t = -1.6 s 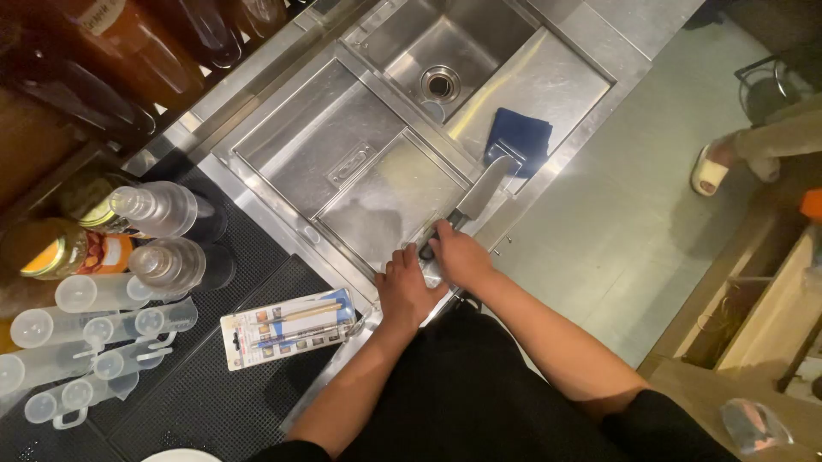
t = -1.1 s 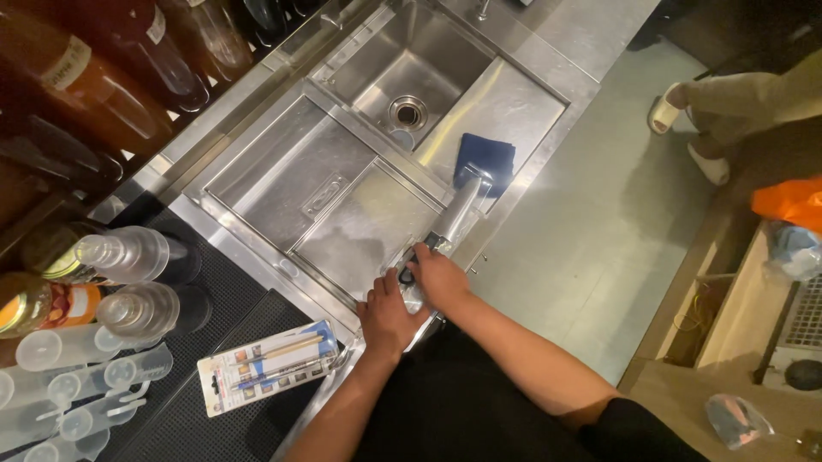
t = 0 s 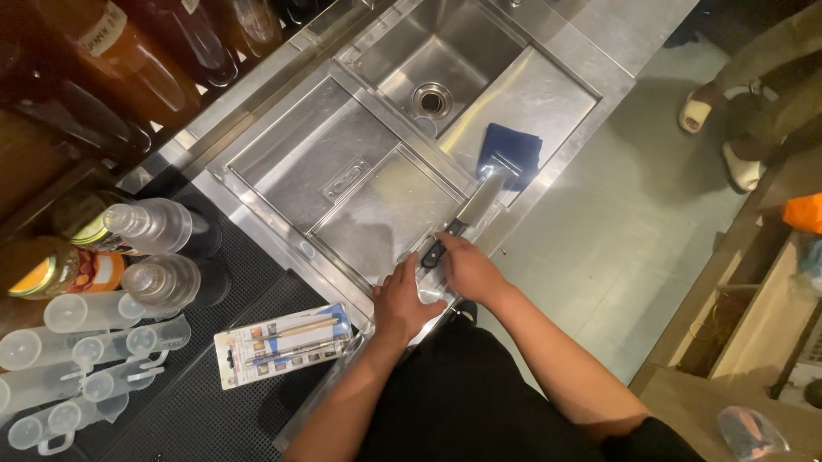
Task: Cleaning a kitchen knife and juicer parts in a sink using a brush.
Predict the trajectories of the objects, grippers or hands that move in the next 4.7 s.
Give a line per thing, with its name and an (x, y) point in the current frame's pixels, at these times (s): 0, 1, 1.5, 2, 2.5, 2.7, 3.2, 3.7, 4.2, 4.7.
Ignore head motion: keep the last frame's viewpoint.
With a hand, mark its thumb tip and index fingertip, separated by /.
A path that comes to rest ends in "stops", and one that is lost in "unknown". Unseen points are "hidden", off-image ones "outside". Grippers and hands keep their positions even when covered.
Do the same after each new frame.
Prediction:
left hand: (443, 306)/(412, 254) (444, 305)/(414, 255) (444, 301)/(416, 252) (451, 307)/(418, 250) (448, 307)/(417, 252) (449, 309)/(417, 253) (447, 321)/(418, 260) stops
right hand: (446, 258)/(439, 232) (426, 274)/(432, 247) (440, 277)/(443, 249) (429, 278)/(434, 254) (446, 277)/(435, 251) (447, 278)/(434, 256) (439, 283)/(437, 262) (438, 287)/(426, 266) (442, 299)/(427, 278) (449, 303)/(433, 278)

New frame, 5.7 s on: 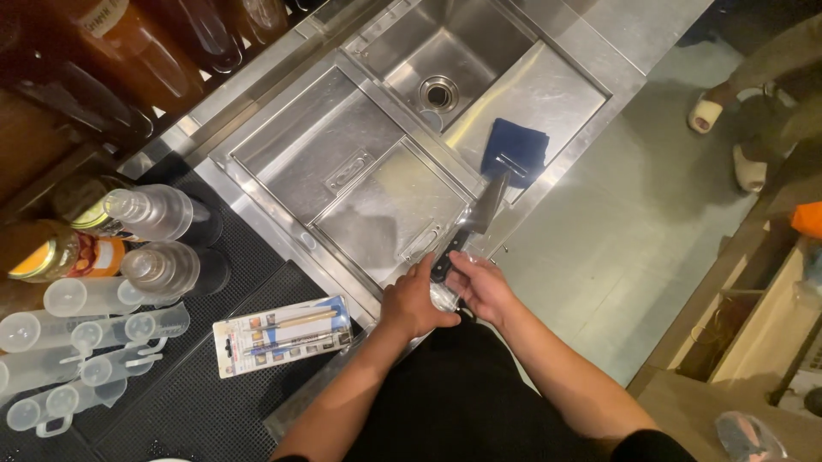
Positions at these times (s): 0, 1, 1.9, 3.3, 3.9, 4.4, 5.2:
black-handled kitchen knife in clear plastic packaging: (471, 223) (470, 226) (467, 219) (447, 265) (433, 277) (429, 271) (432, 268)
left hand: (454, 324)/(427, 253) (454, 313)/(425, 252) (452, 287)/(422, 242) (465, 286)/(422, 224) (460, 294)/(421, 229) (453, 292)/(420, 247) (453, 281)/(419, 237)
right hand: (456, 254)/(451, 255) (448, 256)/(451, 250) (444, 265)/(443, 259) (486, 238)/(474, 228) (451, 279)/(435, 276) (445, 276)/(437, 269) (448, 267)/(438, 259)

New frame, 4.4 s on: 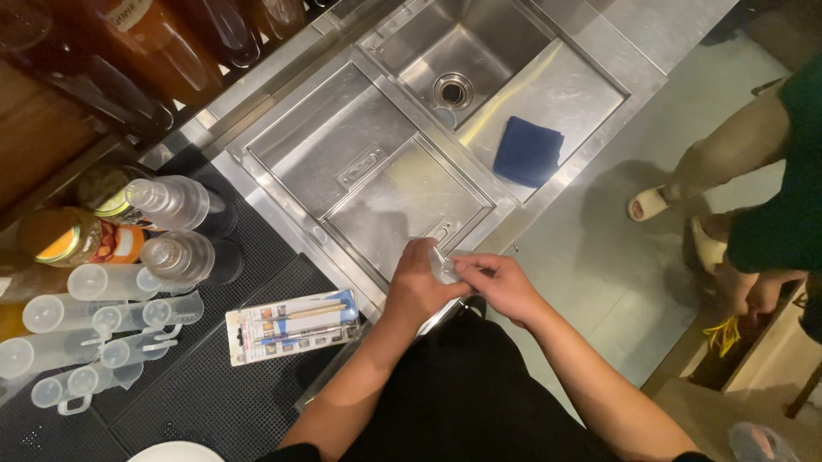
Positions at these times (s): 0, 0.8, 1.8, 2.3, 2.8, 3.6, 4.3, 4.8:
black-handled kitchen knife in clear plastic packaging: (443, 267) (447, 264) (440, 273) (433, 267) (431, 262) (444, 264) (444, 259) (480, 252)
left hand: (469, 287)/(433, 243) (468, 276)/(431, 233) (465, 281)/(436, 234) (451, 281)/(431, 238) (444, 280)/(437, 230) (455, 290)/(447, 249) (455, 273)/(438, 248) (486, 271)/(464, 238)
right hand: (460, 271)/(452, 264) (462, 261)/(452, 254) (458, 268)/(447, 270) (442, 271)/(443, 263) (446, 281)/(448, 269) (460, 267)/(462, 251) (482, 269)/(476, 264) (512, 264)/(510, 244)

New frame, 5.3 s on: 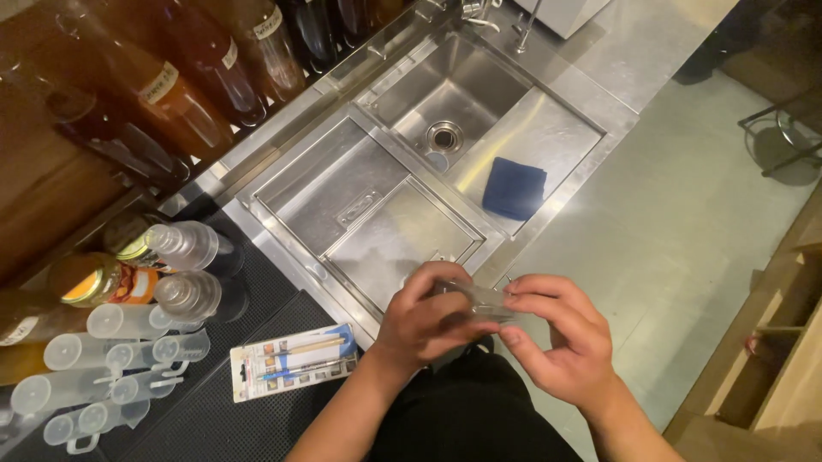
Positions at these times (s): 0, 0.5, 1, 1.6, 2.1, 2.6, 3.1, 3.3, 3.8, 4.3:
black-handled kitchen knife in clear plastic packaging: (478, 302) (477, 309) (479, 301) (476, 296) (459, 300) (464, 306) (463, 304) (465, 300) (469, 301) (474, 299)
left hand: (493, 333)/(464, 302) (486, 327)/(466, 283) (486, 317)/(458, 291) (483, 316)/(470, 286) (467, 321)/(448, 293) (469, 330)/(466, 293) (463, 322)/(459, 277) (456, 313)/(457, 277) (454, 305)/(462, 289) (458, 302)/(464, 281)
right hand: (509, 322)/(509, 303) (510, 326)/(518, 289) (512, 318)/(529, 300) (506, 315)/(510, 291) (487, 308)/(492, 299) (495, 305)/(496, 295) (497, 297)/(495, 279) (497, 297)/(494, 282) (490, 295)/(486, 289) (500, 294)/(502, 284)

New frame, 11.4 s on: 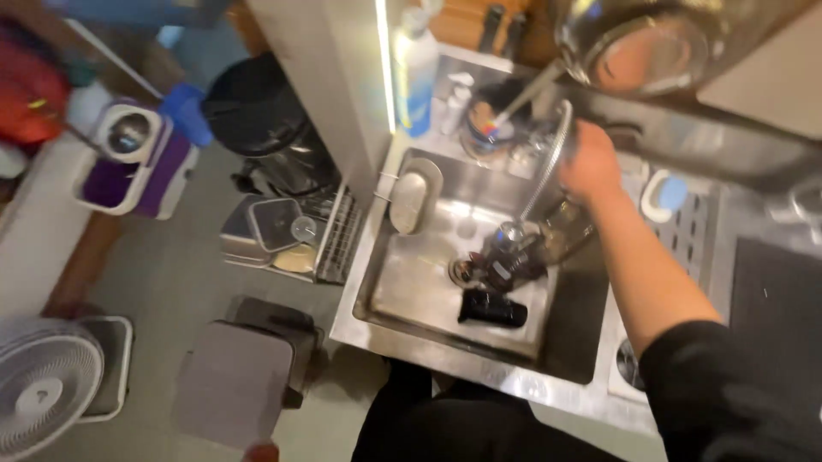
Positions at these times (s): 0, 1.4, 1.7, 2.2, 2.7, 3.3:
black plastic juicer container: (493, 308) (452, 245) (452, 248) (414, 266) (382, 260) (394, 238)
long-handled brush with multicolored bristles: (520, 101) (520, 101) (520, 101) (427, 54) (429, 139) (431, 229)
left hand: (258, 455)/(262, 442) (476, 285)/(474, 285) (472, 273)/(467, 284) (442, 281)/(437, 290) (420, 289)/(421, 293) (403, 263)/(381, 259)
right hand: (560, 156)/(578, 121) (474, 296)/(482, 283) (487, 314)/(487, 275) (420, 100)/(417, 88) (455, 63)/(462, 51) (490, 247)/(486, 244)

